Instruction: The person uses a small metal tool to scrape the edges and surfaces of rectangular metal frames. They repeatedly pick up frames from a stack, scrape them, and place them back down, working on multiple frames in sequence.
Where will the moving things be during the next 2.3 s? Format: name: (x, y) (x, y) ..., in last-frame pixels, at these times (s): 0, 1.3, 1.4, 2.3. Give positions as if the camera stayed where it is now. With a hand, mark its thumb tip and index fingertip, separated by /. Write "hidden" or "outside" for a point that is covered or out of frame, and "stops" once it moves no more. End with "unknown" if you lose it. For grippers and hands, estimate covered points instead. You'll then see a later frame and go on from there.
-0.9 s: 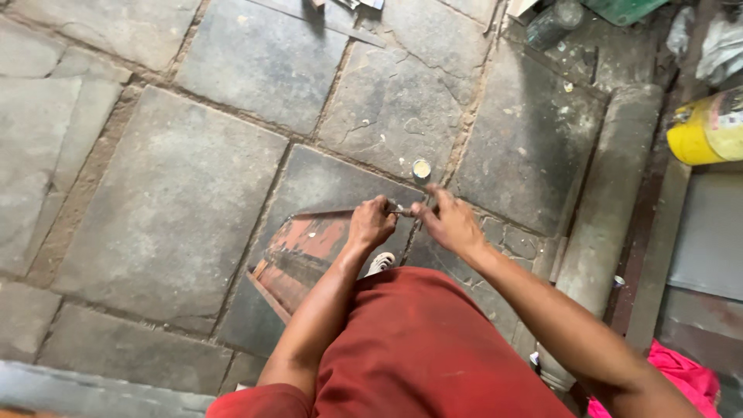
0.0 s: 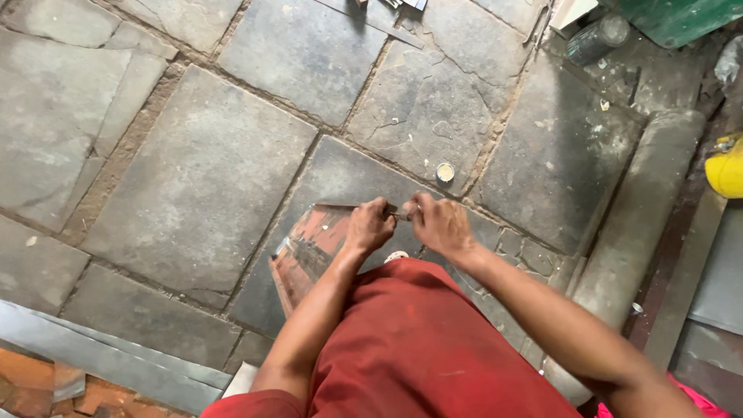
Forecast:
small metal tool: (402, 215) (389, 217) (385, 214) (396, 207)
left hand: (392, 215)/(386, 213) (381, 218)/(375, 216) (375, 214)/(370, 213) (383, 209)/(376, 207)
right hand: (404, 204)/(414, 197) (390, 213)/(396, 194) (398, 235)/(390, 205) (410, 230)/(408, 200)

